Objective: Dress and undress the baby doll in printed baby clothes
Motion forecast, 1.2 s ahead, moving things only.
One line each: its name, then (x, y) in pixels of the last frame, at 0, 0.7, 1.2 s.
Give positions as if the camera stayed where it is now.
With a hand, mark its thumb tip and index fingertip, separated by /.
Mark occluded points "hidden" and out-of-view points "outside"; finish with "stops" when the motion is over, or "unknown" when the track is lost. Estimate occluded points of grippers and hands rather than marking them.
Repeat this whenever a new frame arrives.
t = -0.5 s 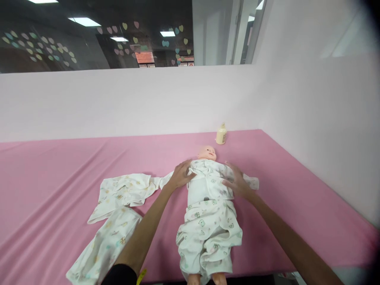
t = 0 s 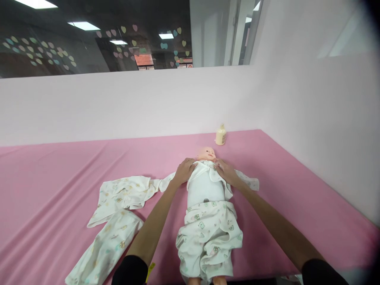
white baby pants with gray-green print: (208, 237) (208, 237) (209, 245)
right hand: (216, 165)/(215, 167) (217, 168)/(218, 167) (188, 216)/(196, 213)

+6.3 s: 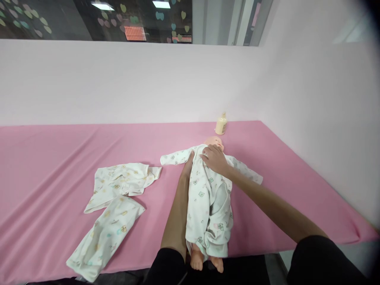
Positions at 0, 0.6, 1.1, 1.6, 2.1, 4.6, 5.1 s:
white baby pants with gray-green print: (210, 204) (221, 212) stops
right hand: (203, 154)/(205, 155) (230, 168)/(230, 169) (246, 165)/(246, 166) (236, 182)/(239, 180) (243, 174)/(241, 177) unknown

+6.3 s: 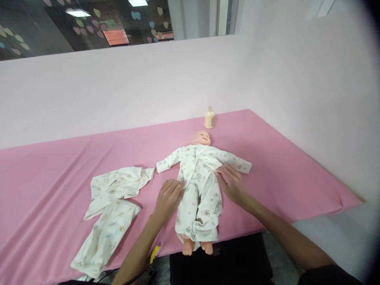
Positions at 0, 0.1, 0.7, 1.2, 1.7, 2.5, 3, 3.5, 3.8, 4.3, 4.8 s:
white baby pants with gray-green print: (199, 206) (199, 206) (201, 210) (203, 210) (207, 209) stops
left hand: (181, 189)/(185, 189) (182, 190)/(184, 191) (191, 193)/(177, 181) (195, 188)/(180, 180) (196, 188)/(184, 182) (188, 185)/(184, 180) (196, 187)/(200, 183) (203, 183)/(205, 170) (199, 179)/(204, 171) (193, 177)/(196, 176) (193, 174)/(196, 174)
right hand: (216, 175)/(212, 178) (214, 184)/(210, 186) (226, 183)/(223, 171) (224, 175)/(224, 180) (227, 169)/(224, 170) (225, 179)/(222, 175) (207, 193)/(205, 193) (208, 178)/(201, 166) (200, 155)/(198, 154) (205, 178)/(205, 176) (208, 172)/(204, 176)

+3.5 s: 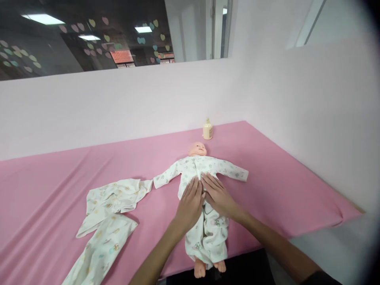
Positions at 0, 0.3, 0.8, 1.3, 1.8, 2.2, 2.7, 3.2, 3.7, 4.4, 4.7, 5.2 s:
left hand: (203, 195)/(204, 181) (199, 190)/(204, 182) (192, 189)/(195, 187) (192, 186)/(195, 185) (196, 186)/(200, 183) (197, 184)/(199, 184) (197, 184)/(199, 181) (189, 178)/(188, 174) (195, 172)/(197, 171) (194, 173)/(198, 173) (196, 170)/(199, 170) (192, 167)/(196, 170)
right hand: (207, 190)/(201, 178) (199, 166)/(198, 165) (205, 189)/(205, 188) (207, 184)/(204, 187) (203, 181)/(200, 183) (203, 184)/(198, 179) (202, 186)/(203, 177) (210, 171)/(208, 168) (201, 166)/(201, 170) (200, 167)/(199, 171) (201, 165)/(202, 168) (207, 163)/(209, 166)

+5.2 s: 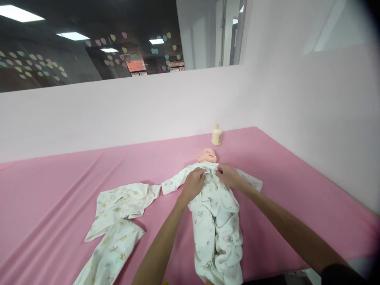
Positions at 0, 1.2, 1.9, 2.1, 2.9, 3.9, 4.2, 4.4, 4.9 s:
baby doll: (214, 204) (214, 204) (214, 204) (214, 204) (213, 202) (219, 202) (219, 203) (219, 204) (222, 206)
white baby shirt with gray-green print: (211, 182) (214, 180) (212, 179) (223, 173) (187, 180) (180, 191) (180, 196) stops
left hand: (203, 174)/(207, 178) (204, 172)/(206, 170) (204, 165)/(209, 164) (190, 161)/(193, 159) (182, 170)/(183, 170) (172, 183)/(165, 190) (170, 182)/(164, 190) stops
right hand: (219, 171)/(221, 174) (209, 165)/(210, 166) (212, 164)/(216, 166) (226, 158)/(228, 161) (196, 175)/(194, 170) (195, 177)/(191, 165) (193, 179)/(189, 171) (185, 182)/(179, 179) (183, 182)/(181, 176)

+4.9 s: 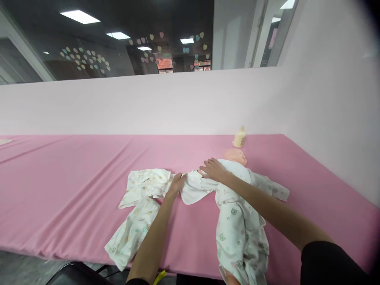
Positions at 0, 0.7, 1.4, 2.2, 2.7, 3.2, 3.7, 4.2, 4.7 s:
baby doll: (239, 205) (232, 199) (231, 201) (229, 200) (228, 200) (229, 199) (233, 199) stops
white baby shirt with gray-green print: (197, 188) (196, 190) (257, 187) (261, 183) (267, 187) (273, 191) (271, 192) (271, 194) (273, 196)
left hand: (189, 173)/(185, 179) (190, 175)/(188, 180) (190, 171)/(189, 170) (247, 176)/(249, 171) (258, 182)/(261, 177) (263, 176)/(265, 173) (272, 178)/(274, 177) (273, 190)/(275, 185) (281, 194)/(271, 183)
right hand: (203, 175)/(202, 169) (198, 176)/(196, 169) (272, 172)/(269, 176) (289, 178)/(284, 184) (308, 179)/(302, 182) (276, 179)/(280, 181) (271, 180)/(278, 181) (278, 184)/(277, 182) (280, 182)/(278, 183)

